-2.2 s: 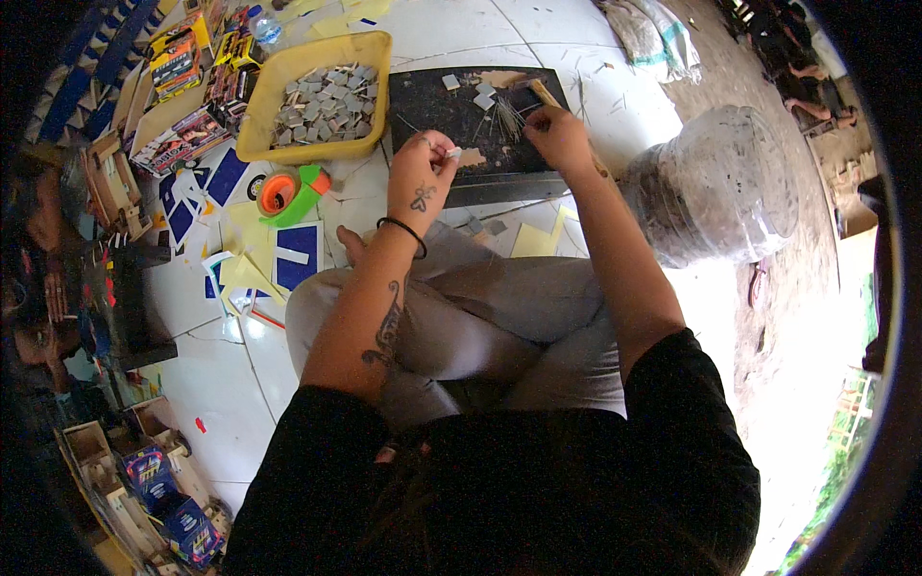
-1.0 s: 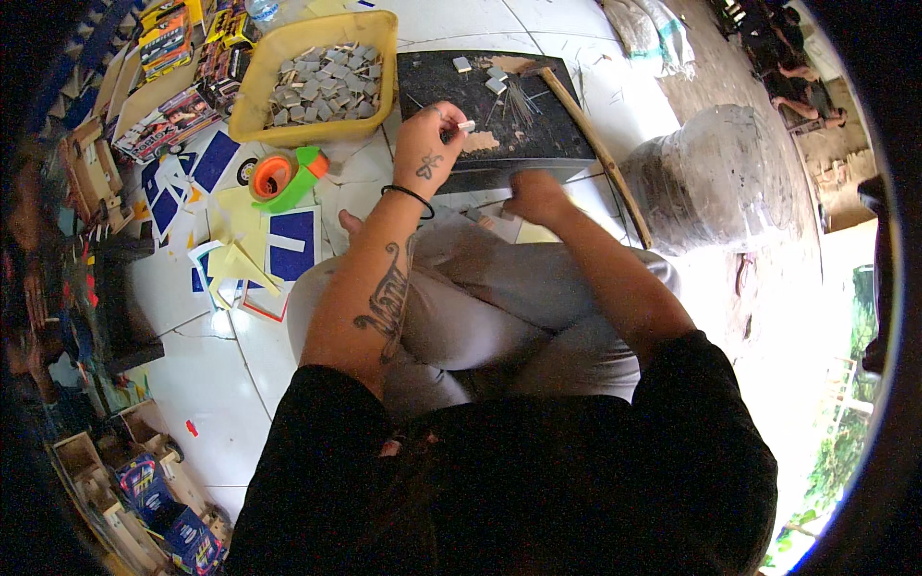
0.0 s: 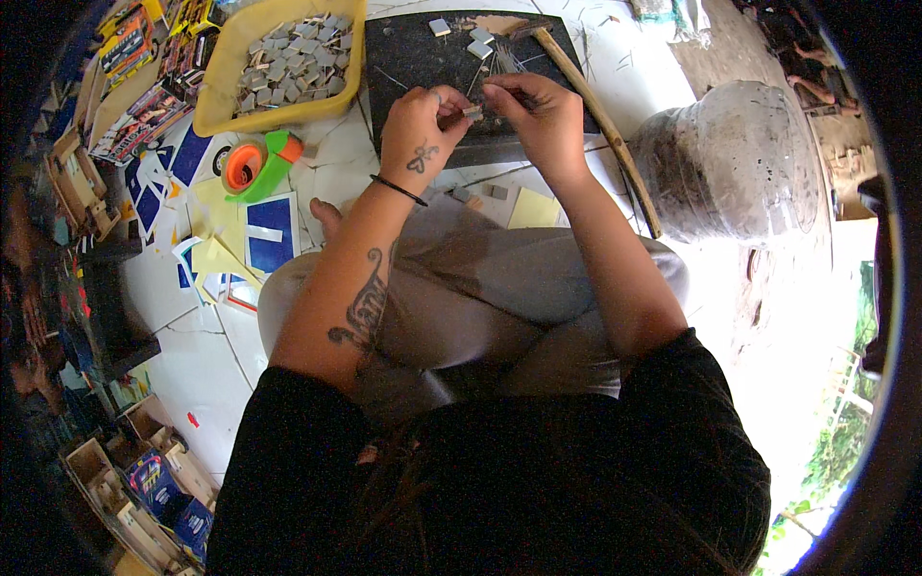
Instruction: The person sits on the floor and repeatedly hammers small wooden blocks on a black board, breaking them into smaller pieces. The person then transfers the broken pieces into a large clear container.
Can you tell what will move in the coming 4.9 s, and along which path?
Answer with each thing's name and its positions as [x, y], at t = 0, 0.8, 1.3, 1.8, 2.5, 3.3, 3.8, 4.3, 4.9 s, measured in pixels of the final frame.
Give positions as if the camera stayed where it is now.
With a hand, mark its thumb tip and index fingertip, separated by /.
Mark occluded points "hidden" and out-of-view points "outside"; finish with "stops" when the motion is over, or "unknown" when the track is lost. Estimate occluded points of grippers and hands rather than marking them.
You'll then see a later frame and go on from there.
thin metal nail: [478, 84] [476, 83] [474, 85] [517, 80] [500, 81] [510, 73] [485, 83] [475, 84] [474, 80]
left hand: [471, 116]/[463, 107] [468, 115]/[462, 106] [476, 118]/[467, 109] [484, 126]/[473, 109] [477, 119]/[469, 93] [480, 111]/[479, 97] [474, 114]/[467, 106] [472, 113]/[466, 104] [477, 104]/[471, 96]
right hand: [491, 91]/[490, 81] [485, 94]/[487, 87] [479, 95]/[482, 89] [521, 85]/[524, 78] [505, 88]/[507, 80] [515, 78]/[516, 72] [491, 92]/[492, 81] [486, 94]/[486, 83] [478, 99]/[479, 84]

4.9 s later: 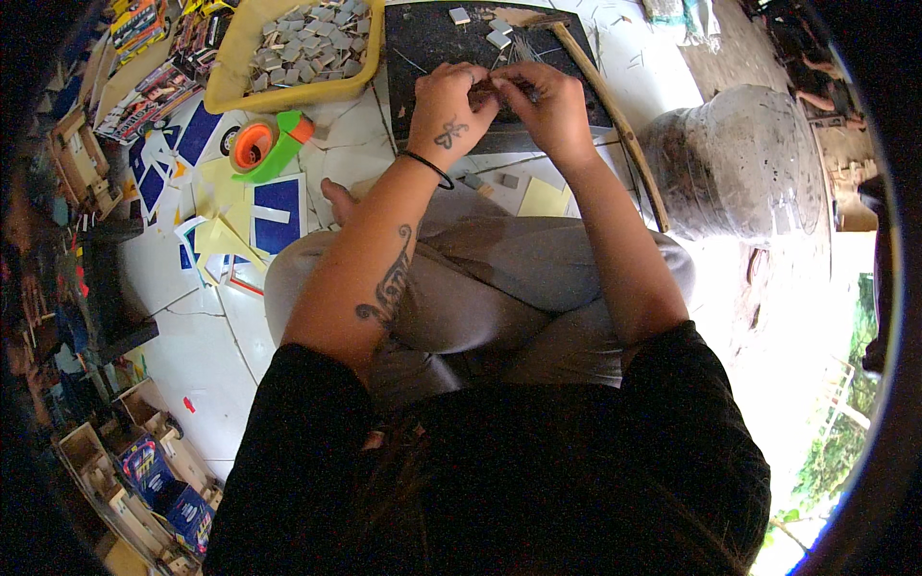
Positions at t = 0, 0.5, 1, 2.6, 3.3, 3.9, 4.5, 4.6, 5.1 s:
wooden-handled hammer: [608, 99] [610, 100] [612, 144] [622, 135] [617, 149] [616, 83] [599, 93] stops
small grey square block: [498, 39] [498, 39] [498, 39] [498, 39] [498, 39] [498, 39] [500, 27] [498, 29] [471, 95]
left hand: [494, 92]/[488, 84] [497, 85]/[487, 84] [498, 89]/[490, 90] [507, 89]/[496, 90] [504, 99]/[494, 98] [465, 78]/[457, 71] [500, 43]/[478, 33] [496, 41]/[482, 33] [467, 103]/[464, 92]
right hand: [496, 86]/[498, 72] [614, 128]/[626, 96] [646, 238]/[651, 192] [642, 241]/[649, 187] [632, 244]/[637, 189] [626, 121]/[622, 83] [522, 59]/[532, 61] [524, 59]/[533, 61] [543, 51]/[538, 47]

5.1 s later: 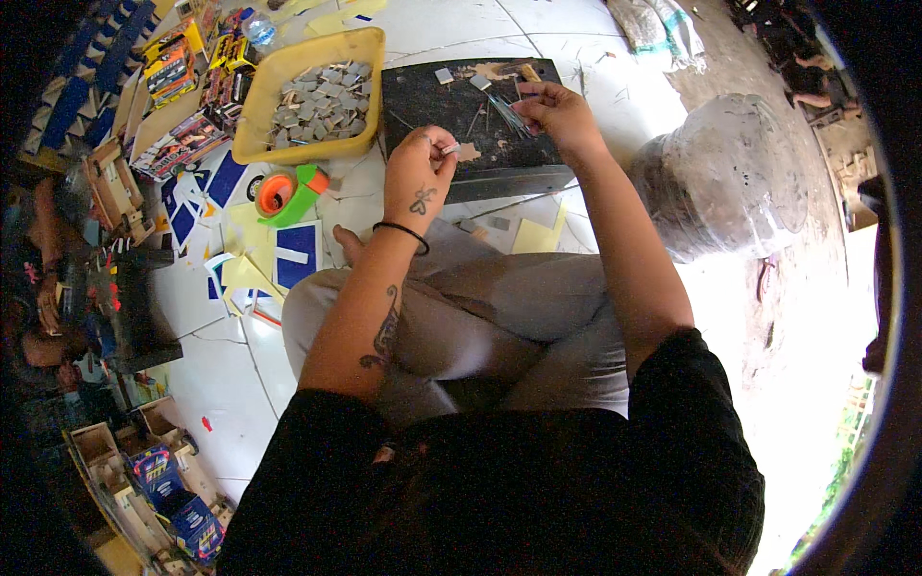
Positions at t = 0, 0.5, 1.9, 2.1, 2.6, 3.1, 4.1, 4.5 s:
wooden-handled hammer: [533, 76] [533, 76] [533, 76] [533, 76] [533, 76] [533, 76] [587, 112] [542, 173]
thin metal nail: [516, 104] [475, 124] stops
left hand: [454, 155]/[449, 145] [470, 155]/[463, 147] [475, 154]/[463, 147] [477, 153]/[462, 145] [475, 154]/[463, 146] [477, 153]/[462, 144] [477, 140]/[467, 142] [477, 141]/[469, 145]
right hand: [517, 101]/[514, 97] [482, 133]/[484, 130] [478, 136]/[478, 128] [481, 137]/[481, 132] [479, 134]/[480, 128] [478, 138]/[478, 132] [599, 149]/[599, 130] [589, 257]/[593, 213]

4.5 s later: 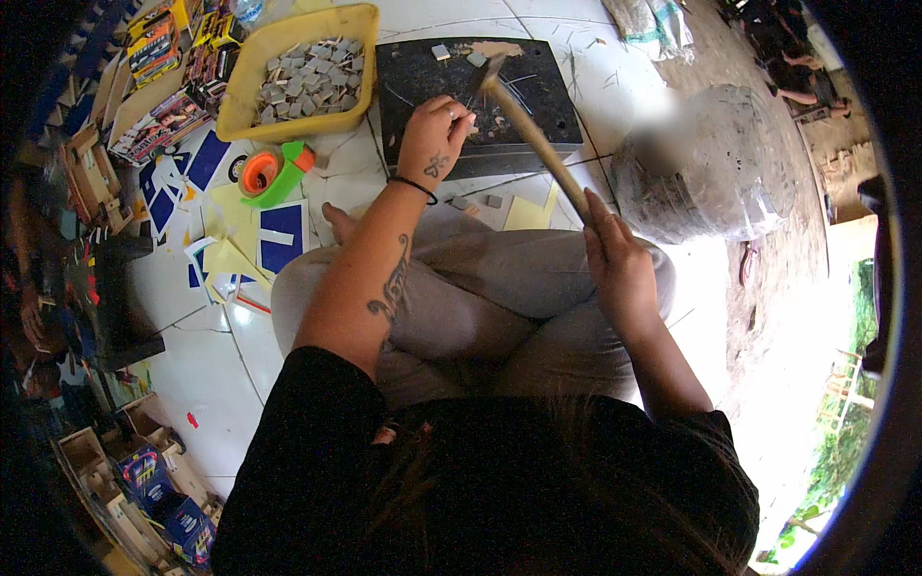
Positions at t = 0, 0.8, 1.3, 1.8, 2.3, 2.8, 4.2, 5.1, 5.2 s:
wooden-handled hammer: [543, 150] [549, 147] [551, 142] [577, 97] [518, 62] [518, 62] [518, 62] [571, 132] [562, 138]
small grey square block: [441, 52] [441, 52] [441, 52] [441, 52] [440, 52] [447, 121] [468, 123] stops
thin metal nail: hidden hidden hidden hidden hidden [511, 81] [472, 97] stops
left hand: [474, 118]/[465, 122] [472, 118]/[463, 122] [469, 117]/[462, 119] [430, 107]/[428, 98] [437, 54]/[418, 40] [442, 121]/[437, 118] [468, 127]/[462, 119] [474, 113]/[472, 113] [473, 116]/[471, 115]
right hand: [589, 234]/[593, 190] [589, 233]/[593, 190] [586, 233]/[587, 194] [593, 124]/[596, 108] [504, 97]/[515, 91] [514, 83]/[516, 81] [482, 105]/[483, 95] [612, 208]/[610, 178] [608, 229]/[610, 189]

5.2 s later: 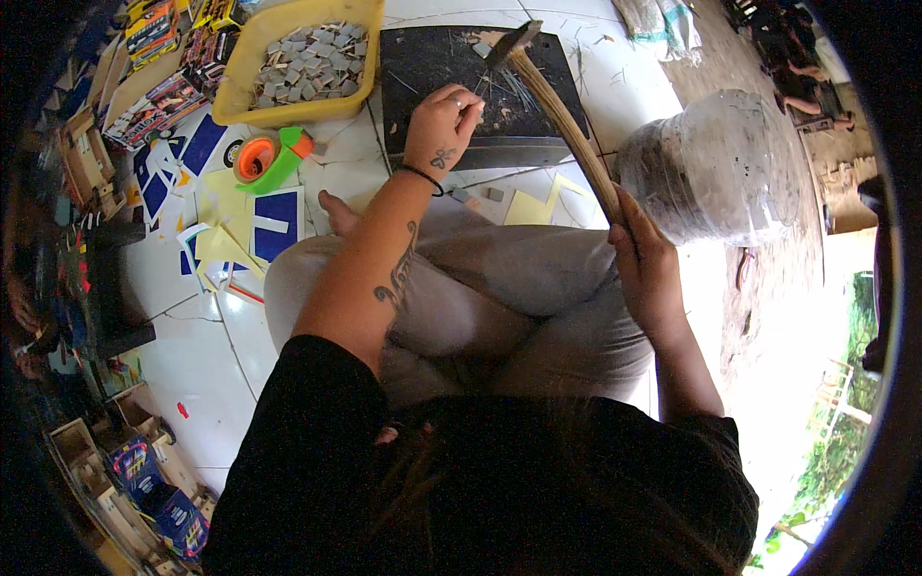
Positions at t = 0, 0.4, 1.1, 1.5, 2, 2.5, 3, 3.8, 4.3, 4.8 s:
wooden-handled hammer: [571, 132] [561, 150] [574, 106] [538, 65] [538, 65] [538, 65] [538, 65] [573, 135] [547, 147] [553, 150]
small grey square block: [476, 113] [476, 114] [476, 116] [495, 116] [494, 119] [493, 122] [492, 126] hidden hidden hidden
thin metal nail: [480, 88] [479, 90] [478, 84] [502, 100] [509, 97] [514, 98] [512, 99] [480, 83] hidden hidden
left hand: [479, 106]/[476, 105] [479, 108]/[475, 106] [478, 100]/[476, 99] [501, 115]/[494, 114] [505, 110]/[504, 126] [507, 111]/[513, 132] [496, 131]/[502, 118] [479, 97]/[471, 94] [476, 98]/[466, 101] [476, 100]/[466, 103]
right hand: [614, 228]/[617, 187] [610, 240]/[610, 196] [593, 129]/[599, 126] [505, 93]/[506, 90] [519, 79]/[511, 95] [529, 77]/[517, 99] [520, 86]/[522, 87] [616, 242]/[623, 193] [599, 260]/[601, 201] [594, 259]/[604, 201]

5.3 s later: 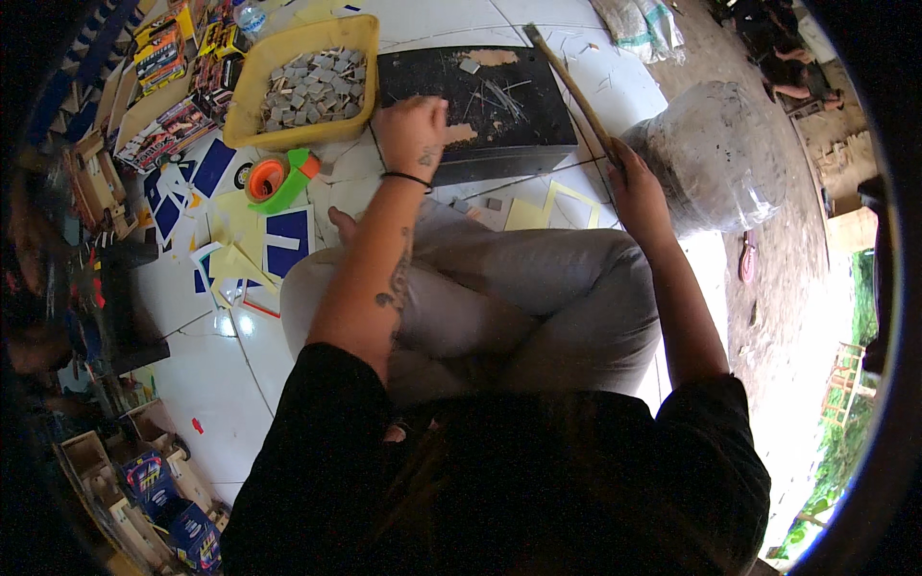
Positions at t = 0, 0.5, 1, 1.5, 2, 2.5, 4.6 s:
wooden-handled hammer: [591, 115] [567, 119] stops
small grey square block: [470, 65] [470, 65] [457, 72] [470, 128] stops
thin metal nail: hidden hidden hidden [523, 97] [473, 107] stops
left hand: [444, 104]/[435, 105] [397, 74]/[392, 45] [459, 72]/[455, 62] [468, 136]/[466, 128] [470, 136]/[465, 128] stops
right hand: [613, 167]/[617, 135] [574, 145]/[579, 118] [505, 99]/[516, 101] [524, 99]/[520, 99] [480, 113]/[485, 110] [477, 114]/[483, 112] [498, 120]/[507, 103]

